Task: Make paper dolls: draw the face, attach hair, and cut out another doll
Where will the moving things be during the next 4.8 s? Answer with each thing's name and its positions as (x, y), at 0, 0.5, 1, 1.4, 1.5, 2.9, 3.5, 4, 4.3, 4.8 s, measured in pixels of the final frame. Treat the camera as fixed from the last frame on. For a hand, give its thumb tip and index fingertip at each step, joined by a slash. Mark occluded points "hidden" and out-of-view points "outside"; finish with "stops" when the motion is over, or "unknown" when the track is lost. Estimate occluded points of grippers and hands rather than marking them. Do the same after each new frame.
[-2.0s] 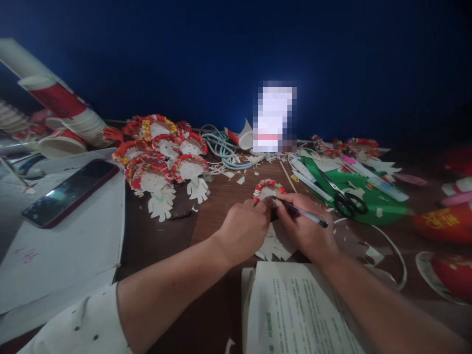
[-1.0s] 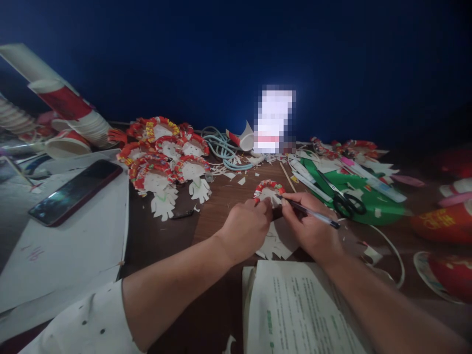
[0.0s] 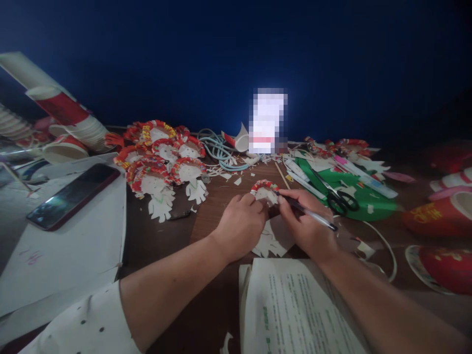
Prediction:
left hand: (263, 215)/(266, 209) (250, 193)/(252, 182) (250, 195)/(253, 178) (249, 197)/(252, 179) (249, 197)/(252, 179) (268, 212)/(269, 211) stops
right hand: (282, 199)/(279, 192) (290, 191)/(289, 177) (285, 193)/(285, 178) (284, 192)/(284, 177) (285, 192)/(284, 176) (283, 198)/(282, 194) (276, 202)/(275, 197) stops

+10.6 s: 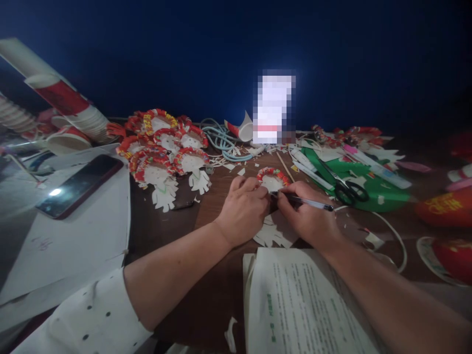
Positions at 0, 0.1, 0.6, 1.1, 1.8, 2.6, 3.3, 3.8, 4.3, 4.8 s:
paper doll head with red hair: (272, 180) (272, 180) (272, 180) (272, 180) (272, 181) (268, 182) (268, 172) (272, 174) (264, 169) (265, 171)
left hand: (267, 203)/(266, 204) (267, 203)/(267, 204) (266, 203)/(268, 204) (267, 202)/(267, 204) (267, 203)/(268, 204) (255, 187)/(254, 167) (255, 179)/(247, 157) (264, 183)/(260, 164) (259, 176)/(257, 174) (260, 177)/(258, 175)
right hand: (280, 195)/(281, 193) (280, 194)/(281, 193) (280, 193)/(281, 192) (281, 193)/(282, 192) (289, 187)/(286, 183) (286, 187)/(286, 175) (285, 181)/(291, 166) (280, 180)/(286, 172) (291, 192)/(288, 178) (278, 196)/(276, 187)

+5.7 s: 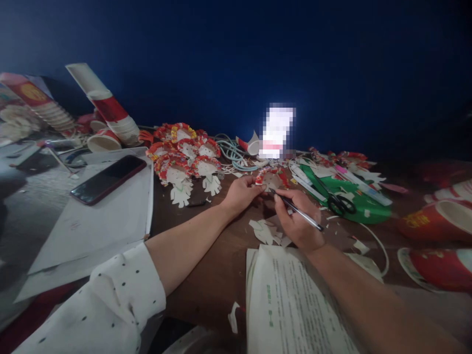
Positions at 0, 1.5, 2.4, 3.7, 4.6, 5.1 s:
paper doll head with red hair: (271, 180) (272, 180) (272, 180) (263, 175) stops
white paper doll body cutout: (270, 231) (270, 231) (270, 231) (261, 230) (281, 222) (281, 222)
left hand: (267, 186)/(265, 185) (267, 186)/(264, 185) (265, 186)/(265, 185) (261, 181)/(259, 181) stops
right hand: (276, 199)/(275, 192) (277, 200)/(276, 193) (278, 200)/(277, 193) (262, 224)/(272, 218) (305, 187)/(301, 184) (307, 191)/(306, 185)

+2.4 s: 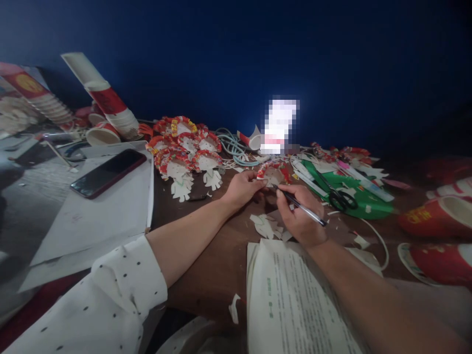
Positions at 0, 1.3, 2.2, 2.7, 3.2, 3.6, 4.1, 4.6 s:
paper doll head with red hair: (274, 175) (265, 170) (264, 167) (266, 169) (267, 169) (266, 168) (267, 167) (264, 164)
small white glue bottle: hidden hidden hidden hidden hidden (295, 170) (300, 156) (291, 173)
white paper doll body cutout: (271, 226) (262, 225) (282, 217) stops
left hand: (266, 181)/(266, 180) (262, 175)/(260, 176) (263, 172)/(257, 172) (264, 175)/(258, 174) (265, 175)/(260, 174) (265, 172)/(259, 173) (265, 172)/(258, 175) (262, 169)/(254, 165)
right hand: (279, 195)/(279, 187) (263, 219)/(273, 213) (307, 182)/(303, 179) (309, 186)/(307, 180) (307, 186)/(306, 185) (317, 170)/(313, 173) (299, 163)/(299, 168) (282, 178)/(279, 178)

